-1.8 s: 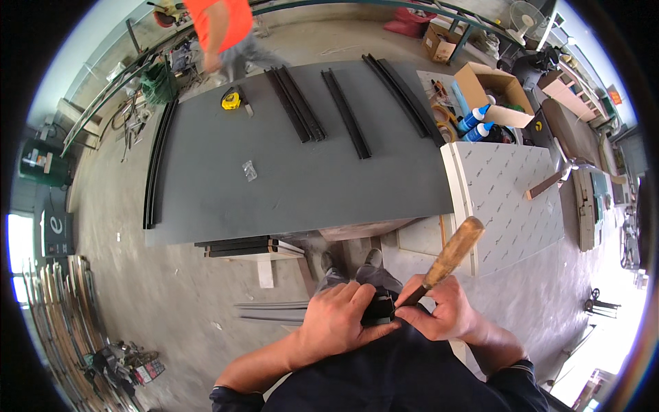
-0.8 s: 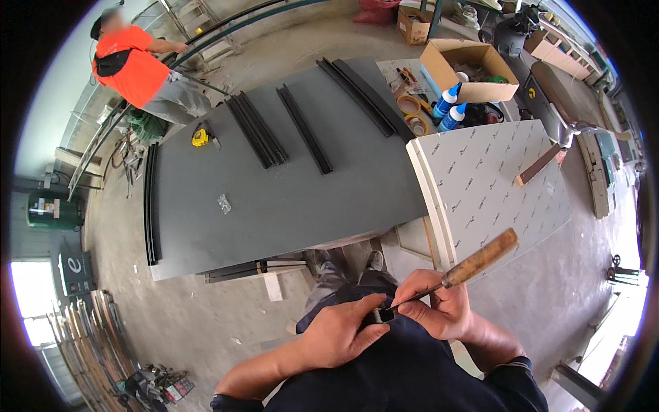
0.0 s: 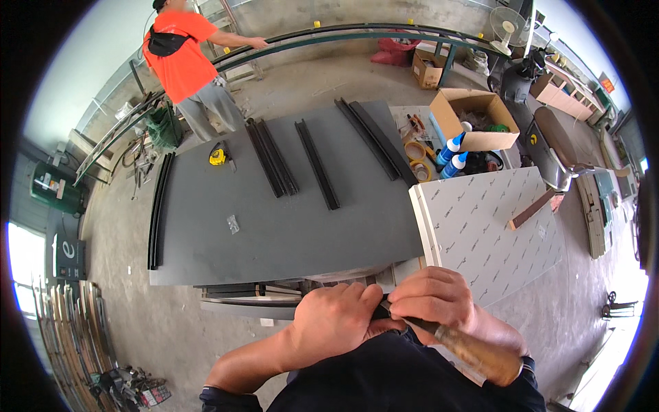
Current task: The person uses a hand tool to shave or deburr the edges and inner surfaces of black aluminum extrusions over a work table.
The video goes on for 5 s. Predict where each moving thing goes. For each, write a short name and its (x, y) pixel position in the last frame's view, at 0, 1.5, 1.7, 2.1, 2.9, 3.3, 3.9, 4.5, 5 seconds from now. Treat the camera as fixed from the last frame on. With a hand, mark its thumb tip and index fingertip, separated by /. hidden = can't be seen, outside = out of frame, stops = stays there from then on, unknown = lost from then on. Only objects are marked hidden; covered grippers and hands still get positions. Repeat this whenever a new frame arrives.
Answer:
wooden-handled chisel: (453, 340) (474, 295) (458, 328) (466, 364) (483, 299) (465, 306) (444, 313) (473, 334) (452, 364)
black aluminum extrusion: (299, 307) (387, 337) (387, 350) (386, 351) (349, 336) (322, 326) (323, 310) (319, 315) (303, 312)
left hand: (399, 326)/(364, 307) (411, 359)/(388, 355) (412, 371)/(394, 368) (412, 370)/(394, 364) (400, 340)/(383, 327) (386, 338)/(377, 323) (389, 325)/(389, 293) (409, 328)/(388, 299) (389, 323)/(383, 284)
right hand: (399, 318)/(400, 309) (413, 324)/(418, 316) (405, 342)/(410, 334) (430, 364)/(421, 353) (424, 331)/(429, 324) (415, 319)/(422, 313) (414, 331)/(401, 319) (410, 320)/(416, 312) (415, 338)/(412, 335)

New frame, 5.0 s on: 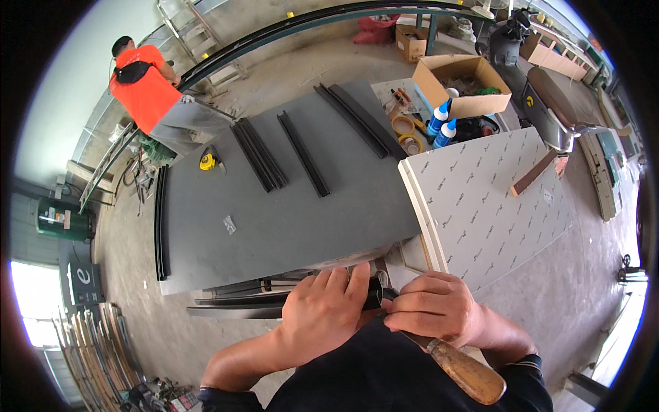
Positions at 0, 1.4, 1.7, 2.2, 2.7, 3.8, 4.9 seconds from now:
wooden-handled chisel: (443, 353) (379, 265) (377, 260) (343, 281) (448, 301) (440, 352) (444, 334)
black aluminum extrusion: (283, 305) (268, 283) (283, 283) (348, 315) (308, 343) (302, 348) (315, 346)
left hand: (376, 309)/(362, 269) (148, 247)/(163, 245) (176, 261)/(174, 254) (377, 322)/(364, 296) (395, 342)/(372, 322) (390, 357)/(369, 333) (391, 359)/(375, 325)
right hand: (402, 326)/(395, 323) (382, 297)/(371, 285) (371, 292)/(366, 292) (363, 305)/(352, 305) (405, 324)/(406, 322) (397, 354)/(400, 350) (395, 338)/(397, 332)

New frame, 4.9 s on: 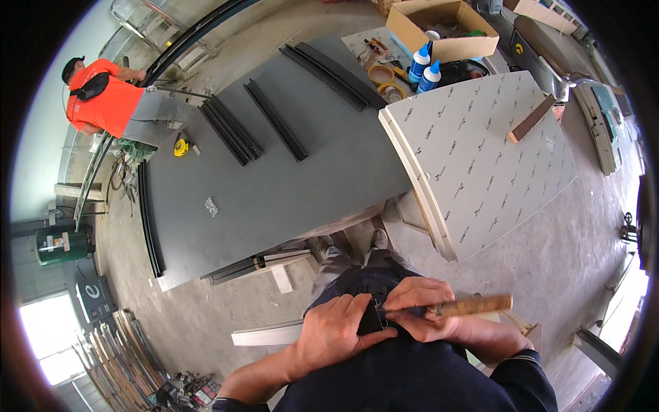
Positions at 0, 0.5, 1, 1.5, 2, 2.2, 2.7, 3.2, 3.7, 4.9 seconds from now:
wooden-handled chisel: (446, 308) (460, 300) (442, 278) (447, 316) (460, 291) (448, 289) (448, 271) (470, 265) (444, 319) (449, 313)
black aluminum extrusion: (304, 330) (344, 314) (311, 324) (300, 325) (317, 323) (322, 314) (311, 310) (312, 301) (306, 323) (260, 306)
left hand: (389, 336)/(367, 300) (387, 321)/(367, 285) (390, 319)/(376, 296) (390, 328)/(371, 308) (393, 326)/(367, 302) (388, 317)/(359, 292) (383, 319)/(353, 288) (380, 305)/(337, 282) (385, 335)/(361, 308) (376, 304)/(328, 290)
right hand: (390, 314)/(391, 309) (402, 315)/(405, 310) (393, 299)/(395, 294) (398, 325)/(397, 320) (396, 307)/(398, 299) (377, 303)/(378, 296) (376, 320)/(377, 308) (385, 285)/(388, 276) (391, 310)/(374, 303) (388, 300)/(379, 295)

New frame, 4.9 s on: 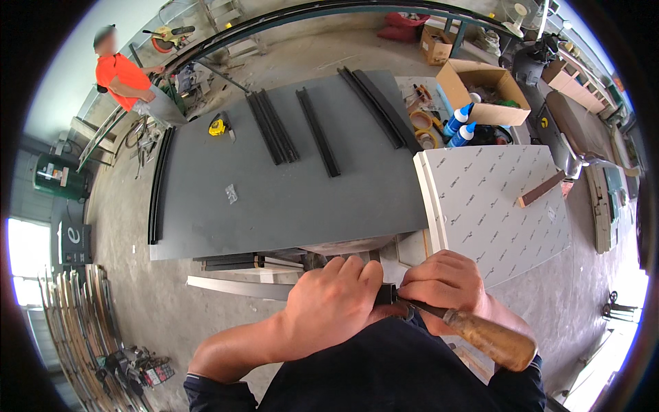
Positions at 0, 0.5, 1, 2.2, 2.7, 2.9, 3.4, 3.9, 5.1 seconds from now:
wooden-handled chisel: (461, 322) (447, 232) (332, 278) (346, 238) (318, 228) (328, 163) (170, 150) (187, 126) (170, 245)
black aluminum extrusion: (288, 293) (356, 280) (233, 251) (203, 179) (168, 184) (87, 162) (93, 157) (93, 159) (111, 156)
left hand: (396, 311)/(361, 289) (387, 293)/(362, 268) (158, 224)/(170, 208) (188, 144)/(210, 138) (166, 151)/(175, 141) (155, 152)/(156, 144) (187, 152)/(152, 153) (187, 157)/(151, 158) (189, 159)/(164, 158)
right hand: (410, 307)/(407, 299) (422, 259)/(409, 268) (334, 291)/(328, 266) (332, 250)/(330, 251) (308, 235)/(306, 249) (319, 160)/(310, 188) (157, 169)/(165, 144) (168, 147)/(174, 133) (163, 217)/(148, 208)

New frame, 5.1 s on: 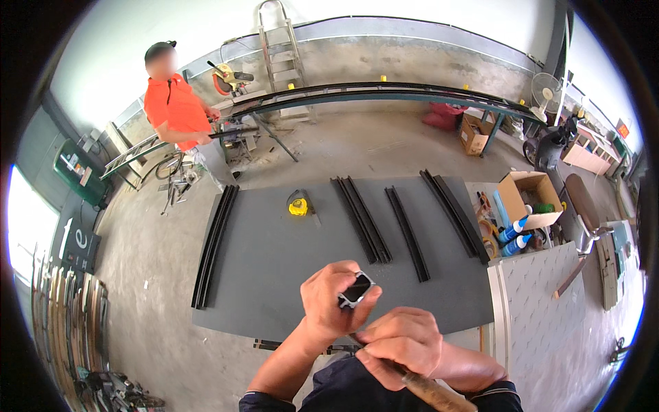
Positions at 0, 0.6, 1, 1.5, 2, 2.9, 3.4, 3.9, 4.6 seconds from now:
wooden-handled chisel: (414, 381) (414, 329) (444, 291) (411, 252) (385, 298) (449, 297) (451, 348) (455, 357) (448, 398)
black aluminum extrusion: (353, 291) (380, 279) (439, 257) (411, 221) (417, 234) stops
black aluminum extrusion: (369, 218) (369, 218) (366, 220) (371, 245) (372, 264) (352, 322) (339, 372) (331, 376) (337, 374)
left hand: (376, 283)/(350, 278) (338, 236)/(358, 245) (388, 279)/(387, 262) (387, 315)/(388, 295) (363, 308)/(357, 300) (397, 327)/(386, 298) (407, 385)/(396, 359) (404, 394)/(393, 366) (403, 392)/(389, 361)
right hand: (363, 347)/(365, 344) (409, 330)/(406, 326) (449, 299)/(452, 297) (416, 262)/(417, 259) (390, 309)/(393, 306) (439, 302)/(426, 310) (412, 373)/(416, 366) (412, 374)/(416, 370) (405, 391)/(410, 383)

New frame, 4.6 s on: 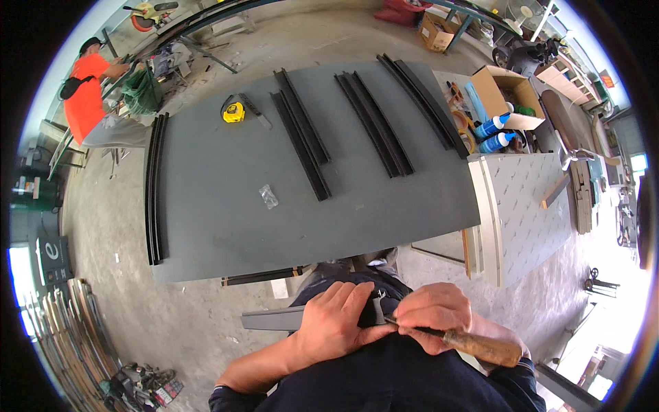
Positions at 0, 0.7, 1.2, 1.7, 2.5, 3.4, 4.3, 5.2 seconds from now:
wooden-handled chisel: (455, 339) (458, 270) (445, 321) (449, 337) (445, 325) (435, 334) (383, 266) (458, 271)
black aluminum extrusion: (307, 316) (318, 318) (302, 321) (301, 320) (305, 318) (296, 325) (288, 317) (321, 308)
left hand: (395, 328)/(371, 288) (387, 319)/(373, 287) (394, 322)/(377, 295) (393, 324)/(371, 291) (389, 319)/(367, 300) (386, 322)/(362, 310) (377, 321)/(359, 307) (388, 317)/(353, 296)
right hand: (397, 329)/(404, 322) (402, 295)/(405, 287) (394, 312)/(397, 308) (400, 322)/(400, 322) (404, 324)/(398, 314) (403, 331)/(398, 320) (388, 307)/(398, 305) (394, 305)/(392, 291)

